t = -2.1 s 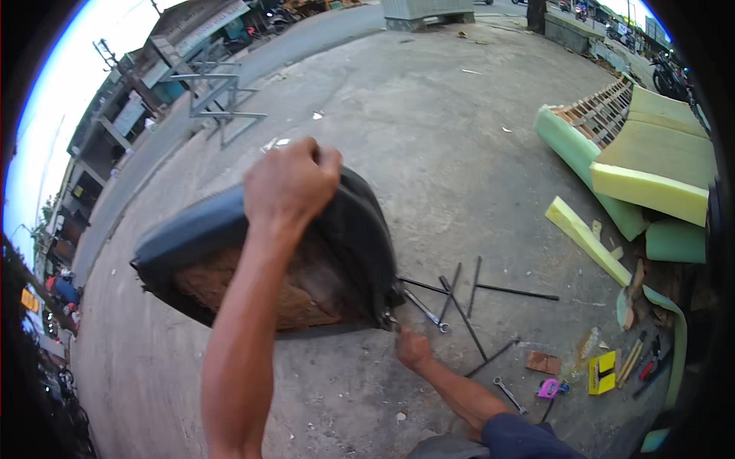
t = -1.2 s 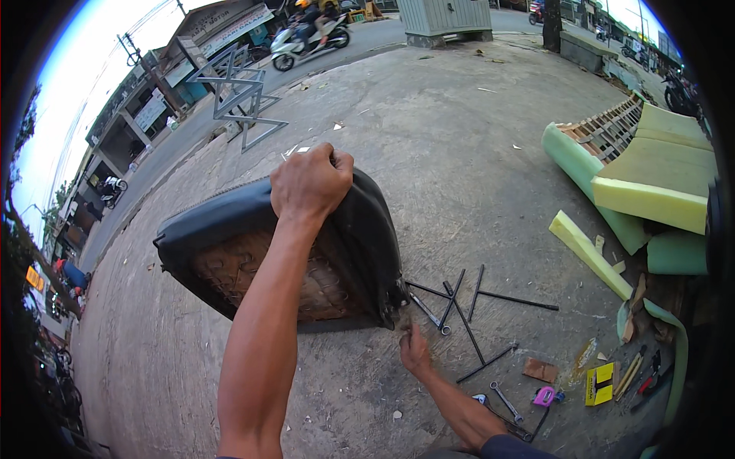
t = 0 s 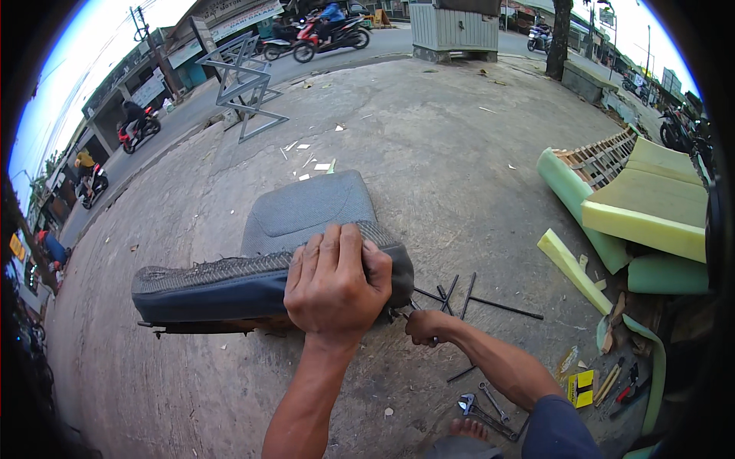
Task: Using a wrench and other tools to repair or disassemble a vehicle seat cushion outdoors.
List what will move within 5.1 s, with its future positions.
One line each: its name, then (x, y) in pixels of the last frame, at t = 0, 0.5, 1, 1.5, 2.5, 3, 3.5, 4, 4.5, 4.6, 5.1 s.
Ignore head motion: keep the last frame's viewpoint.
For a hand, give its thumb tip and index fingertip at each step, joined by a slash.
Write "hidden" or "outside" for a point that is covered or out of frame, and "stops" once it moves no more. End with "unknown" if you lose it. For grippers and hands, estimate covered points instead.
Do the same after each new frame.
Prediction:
black and grey vehicle seat: (276, 281) (272, 287) (272, 267) (315, 237) (299, 242) (294, 243) (290, 254) (306, 245) (299, 244) (306, 242) (299, 244)
silver offset ring wrench: (423, 322) (410, 331) (409, 339) (405, 350) (401, 339) (409, 339) (412, 334) (404, 342) (402, 338) (412, 334) (409, 336)
left hand: (361, 244)/(350, 234) (360, 260)/(348, 242) (350, 209)/(345, 201) (366, 163)/(353, 171) (367, 175)/(357, 175) (361, 162)/(349, 169) (371, 186)/(363, 183) (367, 171)/(354, 179) (363, 173)/(349, 181) (368, 171)/(356, 178) (366, 169)/(356, 173)
right hand: (409, 337)/(415, 342) (415, 355)/(415, 352) (409, 341)/(411, 335) (399, 350)/(402, 341) (398, 340)/(402, 329) (404, 339)/(404, 337) (407, 345)/(413, 355) (401, 347)/(405, 342) (397, 340)/(401, 331) (405, 336)/(409, 328) (405, 340)/(411, 338)

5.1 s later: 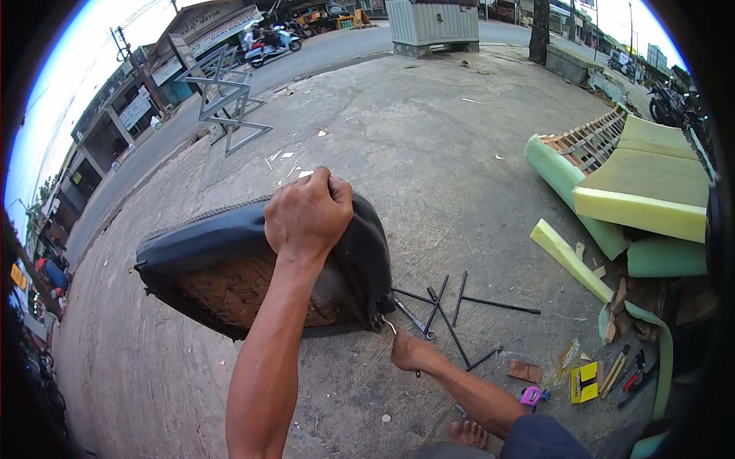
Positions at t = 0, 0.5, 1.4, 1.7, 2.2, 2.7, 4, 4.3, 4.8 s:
black and grey vehicle seat: (270, 264) (267, 264) (279, 251) (279, 252) (276, 255) (275, 256) (278, 254) (278, 254) (272, 255)
silver offset ring wrench: (401, 342) (398, 342) (390, 344) (392, 342) (393, 338) (391, 339) (390, 333) stops
left hand: (331, 181)/(322, 186) (334, 180)/(325, 185) (326, 164)/(315, 171) stops
right hand: (397, 346)/(403, 343) (394, 351)/(399, 344) (385, 339)/(386, 333) (390, 339)/(391, 332) (390, 335)/(391, 330) (388, 334)/(387, 327) (385, 328)/(390, 320) (384, 330)/(387, 323) (389, 326)/(387, 319)

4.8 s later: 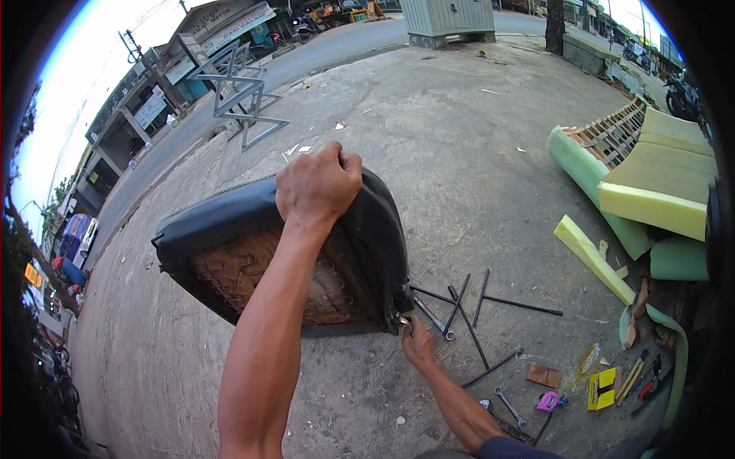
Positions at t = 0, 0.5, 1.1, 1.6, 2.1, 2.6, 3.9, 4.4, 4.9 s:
black and grey vehicle seat: (287, 252) (287, 252) (265, 291) (247, 314) (281, 261) (287, 260) (255, 312) (294, 255) (302, 250)
silver offset ring wrench: (411, 330) (421, 346) (423, 343) (421, 339) (418, 348) (434, 322) (421, 339) (414, 345) (415, 340)
left hand: (347, 153)/(336, 160) (349, 153)/(339, 161) (339, 238)/(331, 239) (334, 274)/(324, 255) (351, 167)/(341, 176) (362, 165)/(348, 171) (342, 269)/(323, 246) (352, 163)/(339, 170) (361, 162)/(345, 168)
right hand: (411, 324)/(409, 316) (415, 341)/(417, 339) (416, 342)/(414, 319) (412, 337)/(410, 317) (410, 346)/(410, 317) (425, 329)/(428, 307) (411, 331)/(406, 312) (406, 343)/(407, 317) (406, 334)/(404, 314)

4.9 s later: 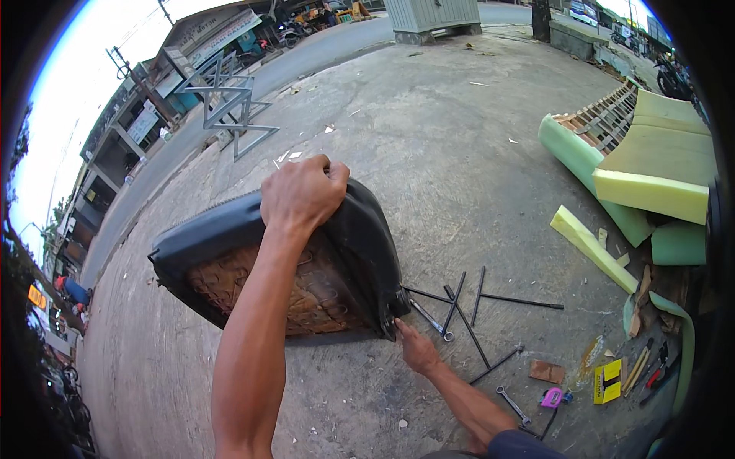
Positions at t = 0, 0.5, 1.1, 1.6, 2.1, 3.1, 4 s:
black and grey vehicle seat: (285, 262) (290, 263) (292, 281) (282, 327) (279, 318) (301, 257) (268, 343)
left hand: (337, 168)/(323, 175) (336, 172)/(323, 177) (324, 198)/(312, 198) (298, 317)/(283, 287) (290, 290)/(278, 265) (338, 162)/(324, 171) (293, 354)/(276, 321)
right hand: (402, 336)/(398, 316) (404, 334)/(403, 316) (401, 337)/(398, 320) (401, 335)/(395, 322) (399, 336)/(395, 317) (404, 327)/(408, 307) (399, 343)/(397, 335)

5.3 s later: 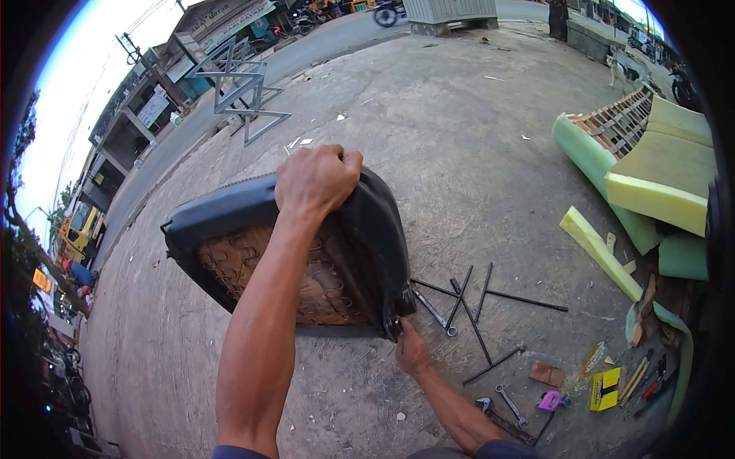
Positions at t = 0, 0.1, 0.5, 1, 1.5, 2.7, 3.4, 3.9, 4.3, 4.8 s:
black and grey vehicle seat: (294, 252) (296, 255) (292, 255) (288, 258) (284, 259) (284, 259) (286, 257) (286, 267) stops
silver offset ring wrench: (407, 342) (410, 342) (409, 341) (416, 360) (420, 350) (420, 352) (420, 360) (418, 334) (418, 362) (418, 348)
left hand: (351, 152)/(341, 161) (352, 155)/(341, 163) (353, 151)/(343, 160) (351, 150)/(343, 158) (352, 147)/(343, 158) (355, 152)/(345, 160) (355, 148)/(345, 157) (354, 164)/(345, 175) stops
right hand: (403, 332)/(402, 315) (406, 333)/(405, 317) (407, 331)/(407, 314) (406, 334)/(406, 322) (408, 329)/(407, 316) (408, 341)/(410, 318) (411, 343)/(418, 338) (403, 317)/(408, 318) (409, 333)/(410, 320) (408, 328)/(403, 320)

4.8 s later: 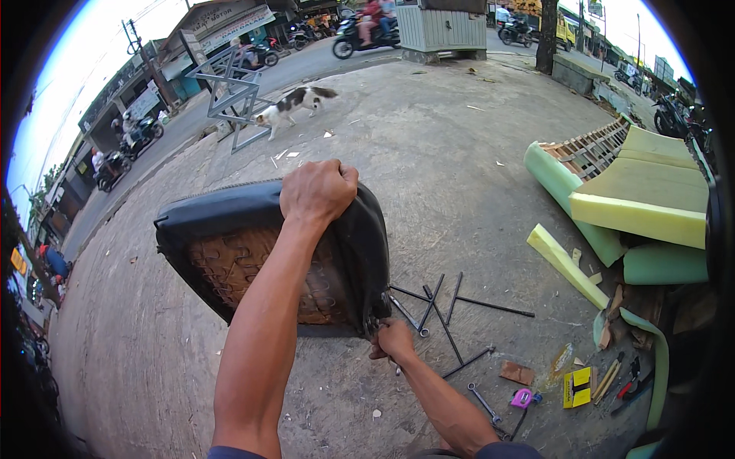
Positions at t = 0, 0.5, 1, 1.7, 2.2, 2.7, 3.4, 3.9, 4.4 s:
black and grey vehicle seat: (278, 257) (278, 252) (278, 251) (280, 253) (281, 251) (281, 257) (304, 256) (294, 253) (287, 253)
silver offset ring wrench: (392, 347) (392, 343) (384, 342) (384, 339) (391, 331) (394, 347) (404, 372) (446, 405) (394, 342)
left hand: (345, 167)/(334, 178) (342, 164)/(332, 175) (341, 162)/(330, 173) (342, 164)/(332, 173) (342, 164)/(331, 173) (338, 172)/(326, 179) (338, 165)/(326, 172) (298, 162)/(283, 175) (183, 196)/(176, 210)
right hand: (382, 327)/(377, 321) (378, 330)/(375, 330) (377, 333)/(379, 330) (377, 330)/(381, 337) (375, 316)/(380, 322) (384, 325)/(384, 329) (403, 374)/(403, 364) (442, 404)/(441, 397) (378, 336)/(395, 299)

